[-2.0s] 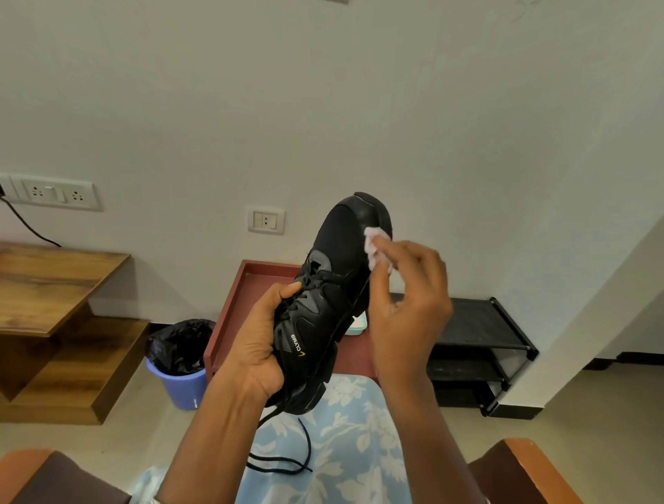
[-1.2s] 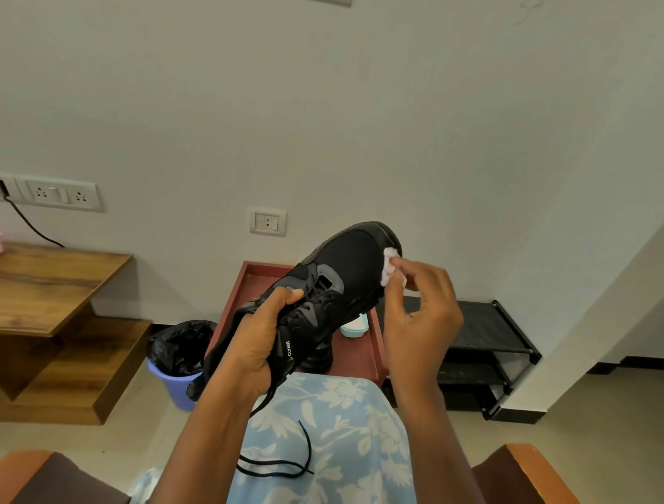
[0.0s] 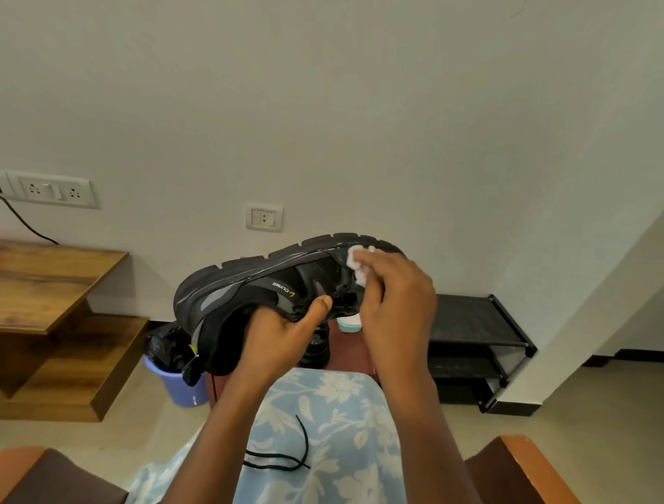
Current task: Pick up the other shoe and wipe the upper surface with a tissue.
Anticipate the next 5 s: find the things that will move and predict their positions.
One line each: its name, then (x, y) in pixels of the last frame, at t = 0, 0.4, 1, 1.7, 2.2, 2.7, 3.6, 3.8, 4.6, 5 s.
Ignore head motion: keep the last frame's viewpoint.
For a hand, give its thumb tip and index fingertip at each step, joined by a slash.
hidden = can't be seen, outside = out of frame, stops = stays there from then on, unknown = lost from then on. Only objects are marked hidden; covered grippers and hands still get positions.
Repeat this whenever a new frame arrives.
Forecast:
black sneaker: (287, 286) (283, 286) (285, 289) (282, 293) (279, 287) (283, 292) (285, 296) (276, 294) stops
white tissue: (358, 263) (391, 257) (393, 263) (354, 261) (387, 264) (389, 269) (351, 261) (367, 264) (356, 277) (362, 277)
left hand: (324, 296)/(324, 292) (327, 301)/(319, 289) (331, 312)/(323, 300) (340, 315)/(324, 311) (327, 312)/(321, 302) (328, 314)/(324, 303) (331, 314)/(323, 306) (324, 312)/(317, 297) (330, 316)/(320, 307) (331, 315)/(321, 303)
right hand: (367, 264)/(354, 251) (402, 264)/(388, 250) (400, 268)/(392, 256) (367, 263)/(352, 250) (393, 275)/(383, 257) (397, 286)/(397, 264) (358, 288)/(349, 260) (385, 295)/(375, 262) (365, 283)/(358, 268) (386, 280)/(370, 264)

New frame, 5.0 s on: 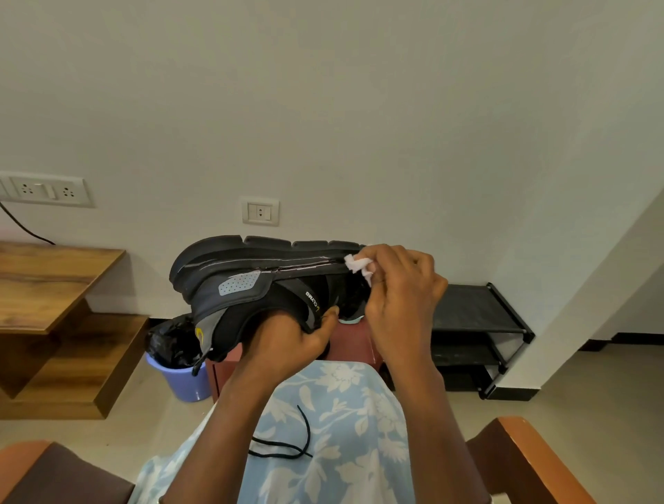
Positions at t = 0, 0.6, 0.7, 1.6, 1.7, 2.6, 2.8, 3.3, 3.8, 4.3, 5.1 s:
black sneaker: (275, 286) (274, 287) (276, 287) (287, 286) (287, 289) (300, 292) (296, 286) (309, 291) (304, 293) (301, 294) (302, 299)
white tissue: (359, 266) (354, 265) (378, 269) (399, 263) (378, 263) (360, 242) (410, 257) (342, 245) (337, 257) (362, 261) (331, 272)
left hand: (329, 305)/(318, 294) (330, 306)/(320, 293) (328, 306)/(318, 294) (329, 306)/(325, 294) (337, 310)/(333, 300) (339, 311)/(333, 298) (327, 302)/(319, 283) (341, 331)/(346, 326) (337, 335)/(339, 337) (349, 325)/(338, 314) (334, 339)/(335, 346)
right hand: (383, 269)/(366, 253) (377, 271)/(360, 256) (400, 272)/(383, 260) (404, 276)/(399, 255) (386, 265)/(378, 246) (365, 269)/(362, 248) (414, 277)/(413, 258) (353, 272)/(334, 256) (353, 279)/(333, 265) (372, 274)/(357, 261) (322, 268)/(325, 244)

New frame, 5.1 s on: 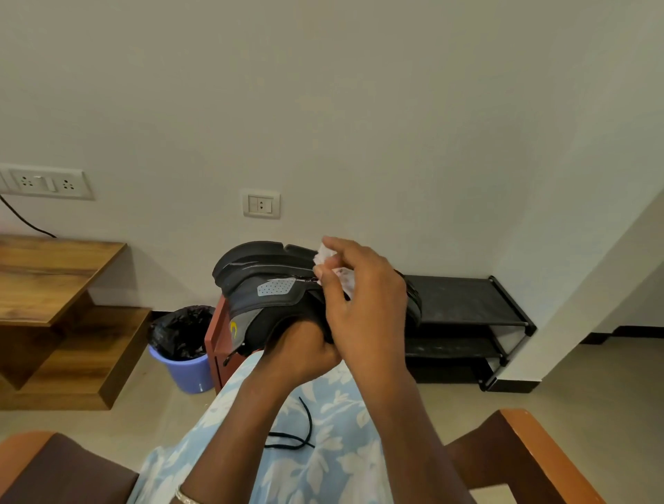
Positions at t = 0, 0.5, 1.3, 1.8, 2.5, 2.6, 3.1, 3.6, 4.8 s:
black sneaker: (303, 291) (302, 286) (295, 288) (289, 291) (287, 292) (294, 287) (287, 297) stops
white tissue: (332, 264) (352, 261) (303, 268) (295, 268) (295, 275) (344, 271) (290, 278) (292, 276) (298, 277)
left hand: (335, 331)/(336, 338) (340, 325)/(335, 320) (336, 318)/(333, 305) (322, 304)/(321, 284) (331, 316)/(331, 296) (338, 313)/(333, 301) (329, 322)/(329, 293) (322, 325)/(323, 296) (327, 325)/(329, 303)
right hand: (323, 259)/(326, 236) (355, 269)/(345, 252) (325, 274)/(304, 256) (312, 281)/(290, 272) (328, 281)/(306, 273) (360, 275)/(343, 269) (325, 293)/(293, 278) (314, 285)/(287, 275) (324, 281)/(299, 271)

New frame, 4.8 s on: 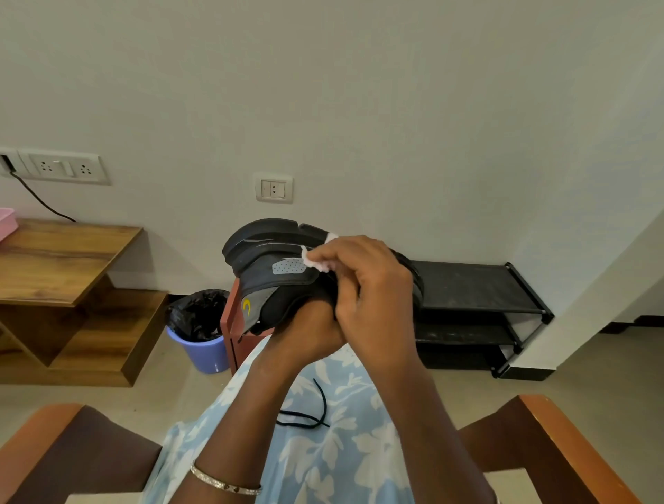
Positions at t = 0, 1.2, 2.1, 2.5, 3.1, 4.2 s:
black sneaker: (306, 279) (304, 271) (333, 256) (325, 249) (328, 266) (323, 290)
white tissue: (315, 259) (338, 253) (340, 271) (335, 268) (359, 247) (295, 263)
left hand: (343, 308)/(345, 286) (353, 304)/(347, 272) (324, 244)/(361, 267) (311, 240)/(357, 256) (313, 245)/(363, 254) (317, 253)/(368, 269)
right hand: (342, 263)/(317, 253) (365, 265)/(344, 252) (355, 271)/(352, 258) (358, 270)/(354, 263) (360, 250)/(356, 243) (323, 260)/(306, 254)

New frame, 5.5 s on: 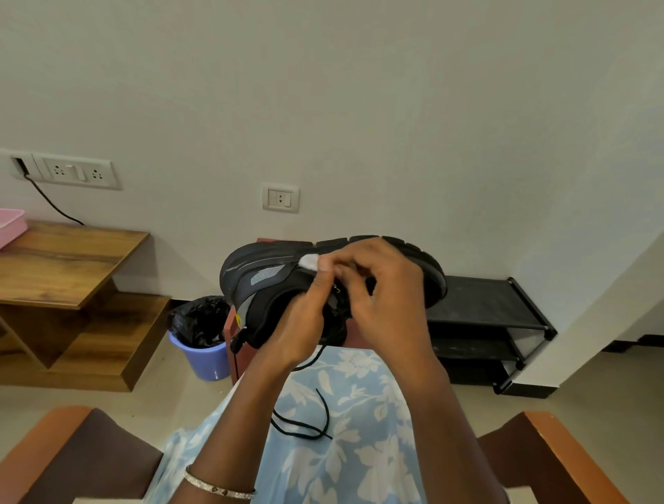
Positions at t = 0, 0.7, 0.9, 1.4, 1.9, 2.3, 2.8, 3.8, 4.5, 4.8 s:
black sneaker: (334, 286) (317, 285) (326, 282) (329, 281) (331, 282) (320, 285) (314, 294) (324, 274) (321, 281) (332, 267)
white tissue: (310, 262) (311, 260) (361, 260) (367, 268) (355, 265) (350, 261) (330, 270) (371, 273) (330, 271) (343, 291)
left hand: (326, 256)/(362, 272) (356, 294)/(363, 314) (366, 293)/(378, 290) (369, 294)/(377, 299) (370, 293)/(379, 307) (358, 303)/(366, 302) (369, 310)/(377, 292) (350, 270)/(378, 268) (347, 275)/(371, 277) (325, 266)/(377, 274)
right hand: (342, 263)/(328, 258) (318, 257)/(309, 251) (365, 249)/(358, 242) (368, 253)/(359, 251) (366, 257)/(355, 248) (341, 256)/(336, 245) (332, 272)/(331, 261) (364, 277)/(364, 269) (343, 275)/(335, 265) (341, 289)/(338, 279)

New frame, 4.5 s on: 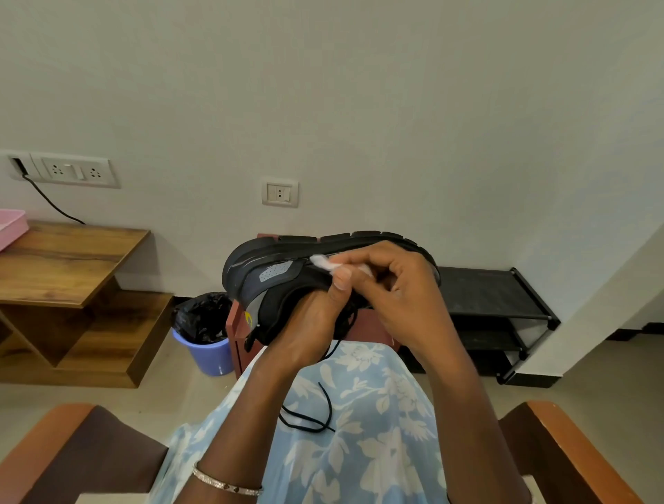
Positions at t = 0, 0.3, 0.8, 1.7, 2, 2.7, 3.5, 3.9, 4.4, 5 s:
black sneaker: (320, 274) (329, 260) (325, 263) (331, 248) (326, 245) (325, 237) (314, 234) (312, 239) (319, 243) (323, 253)
white tissue: (328, 264) (342, 284) (345, 259) (361, 244) (330, 283) (344, 225) (310, 277) (323, 239) (336, 238) (348, 257)
left hand: (345, 268)/(370, 269) (322, 259)/(376, 266) (309, 250)/(356, 258) (288, 244)/(321, 240) (289, 258)/(305, 242) (342, 279)/(335, 259) (293, 234)/(334, 237) (305, 237)/(348, 242) (332, 250)/(346, 249) (309, 240)/(343, 248)
right hand: (341, 268)/(333, 258) (340, 282)/(336, 272) (354, 264)/(351, 257) (360, 258)/(364, 255) (330, 295)/(331, 292) (351, 227)/(352, 223) (318, 287)/(315, 280) (330, 240)/(331, 235) (344, 238)/(343, 232) (349, 250)/(347, 247)

